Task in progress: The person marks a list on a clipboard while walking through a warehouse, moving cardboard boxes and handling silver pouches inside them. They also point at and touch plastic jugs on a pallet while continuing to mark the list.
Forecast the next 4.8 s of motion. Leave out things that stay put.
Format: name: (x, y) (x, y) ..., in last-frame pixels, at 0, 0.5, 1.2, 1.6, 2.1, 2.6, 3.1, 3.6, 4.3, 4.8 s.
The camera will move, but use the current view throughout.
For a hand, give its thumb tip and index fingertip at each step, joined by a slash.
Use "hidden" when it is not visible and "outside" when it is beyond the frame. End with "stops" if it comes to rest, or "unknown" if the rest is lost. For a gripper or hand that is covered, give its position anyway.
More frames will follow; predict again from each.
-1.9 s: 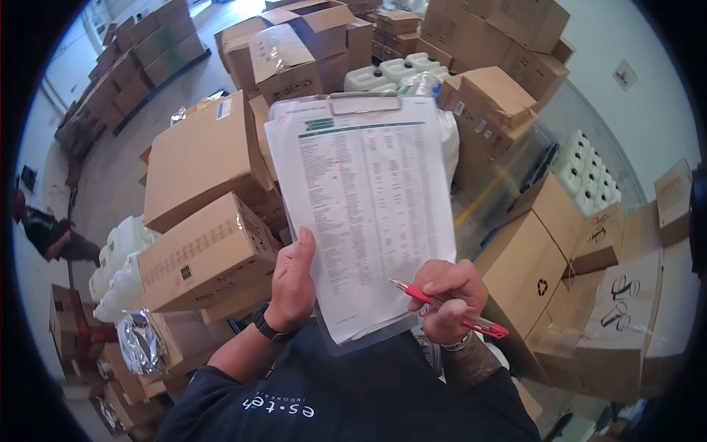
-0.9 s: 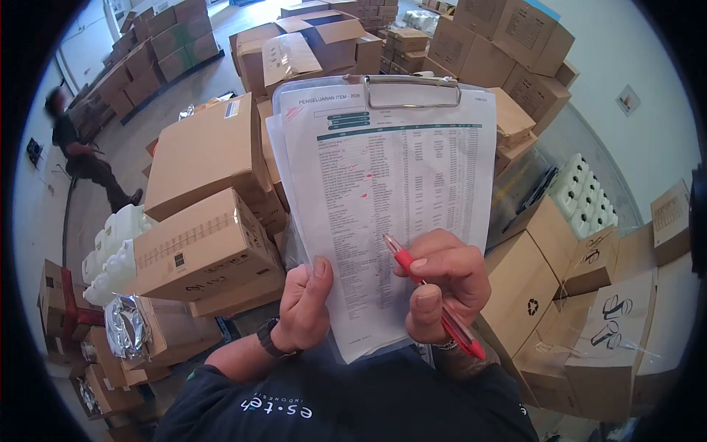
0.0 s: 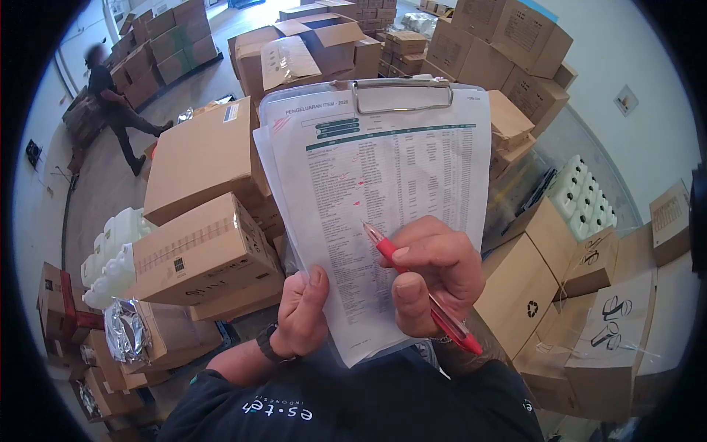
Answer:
clipboard with printed list: (378, 215) (383, 216) (457, 242) (491, 265) (500, 250) (465, 185) (447, 203) (442, 193) (424, 189) (421, 188)
red pen: (422, 287) (432, 274) (545, 294) hidden hidden hidden (504, 305) (430, 234) (410, 234) (405, 236)
left hand: (314, 270)/(357, 255) (316, 270)/(357, 252) (425, 283)/(432, 275) (470, 282)/(469, 276) (480, 253)/(472, 268) (424, 187)/(440, 207) (419, 204)/(430, 221) (391, 192)/(401, 223) (365, 175)/(392, 198) (362, 173)/(390, 195)
right hand: (397, 285)/(407, 252) (403, 260)/(421, 239) (584, 289)/(558, 263) unknown

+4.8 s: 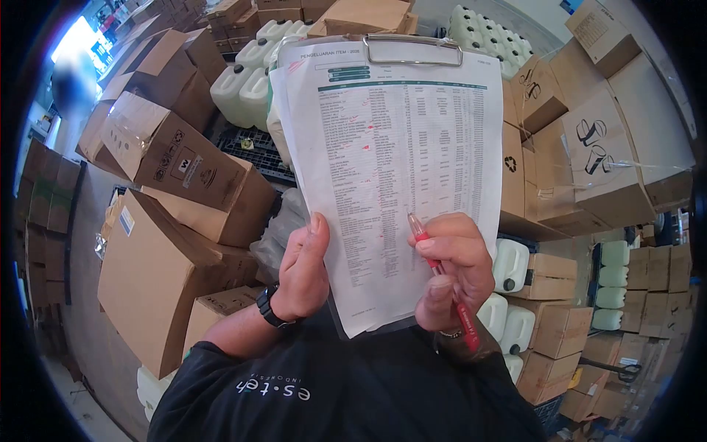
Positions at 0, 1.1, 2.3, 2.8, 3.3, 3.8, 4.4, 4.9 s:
clipboard with printed list: (392, 179) (386, 181) (386, 190) (382, 196) (360, 177) (344, 162) (443, 81) (461, 45)
red pen: (444, 283) (436, 306) (431, 307) (431, 289) (473, 334) (457, 168) (492, 113) (495, 76)
left hand: (315, 217)/(361, 209) (305, 223)/(351, 213) (311, 235)/(353, 221) (354, 230)/(370, 223) unknown
right hand: (424, 290)/(431, 244) (403, 288)/(413, 277) (394, 278)/(421, 289) (404, 270)/(415, 265) (487, 411)/outside (428, 163)/(437, 144) (479, 104)/(472, 106) (481, 68)/(473, 72)

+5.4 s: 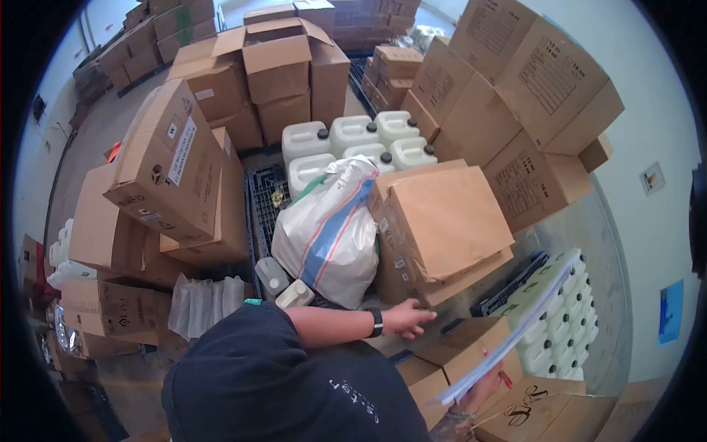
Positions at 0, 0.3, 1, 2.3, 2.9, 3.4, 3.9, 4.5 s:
clipboard with printed list: (519, 329) (499, 265) (494, 210) (478, 203) (310, 292) (196, 426) (149, 431) (118, 431)
red pen: (500, 373) (530, 325) (551, 245) (544, 229) (422, 269) (227, 390) (149, 384) (102, 371)
left hand: (435, 317)/(419, 306) (431, 283)/(427, 287) (455, 336)/(448, 320) (468, 389)/(460, 371) outside/(346, 425) outside unknown
right hand: (498, 360)/(489, 353) (523, 309)/(517, 308) (540, 231)/(533, 234) (531, 221)/(522, 223) (392, 275)/(385, 278) (213, 401)/(216, 395) unknown

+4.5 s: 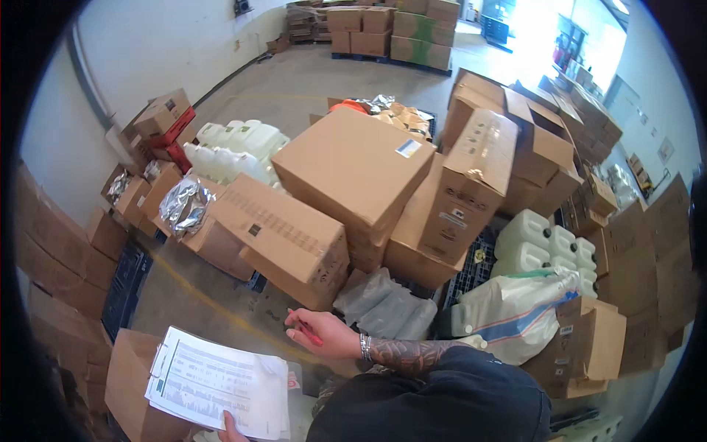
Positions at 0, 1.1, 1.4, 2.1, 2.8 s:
clipboard with printed list: (221, 385) (114, 302) (99, 270) (82, 240) (78, 204)
red pen: (307, 331) (139, 259) (120, 213) (104, 213) (89, 180)
left hand: (227, 413)/(226, 404) (114, 314)/(119, 315) (98, 279)/(103, 281) (80, 249)/(84, 254) (74, 212)/(77, 213)
right hand: (293, 336)/(293, 328) (134, 263)/(136, 260) (116, 216)/(117, 213) (101, 217)/(104, 214) (86, 182)/(89, 183)

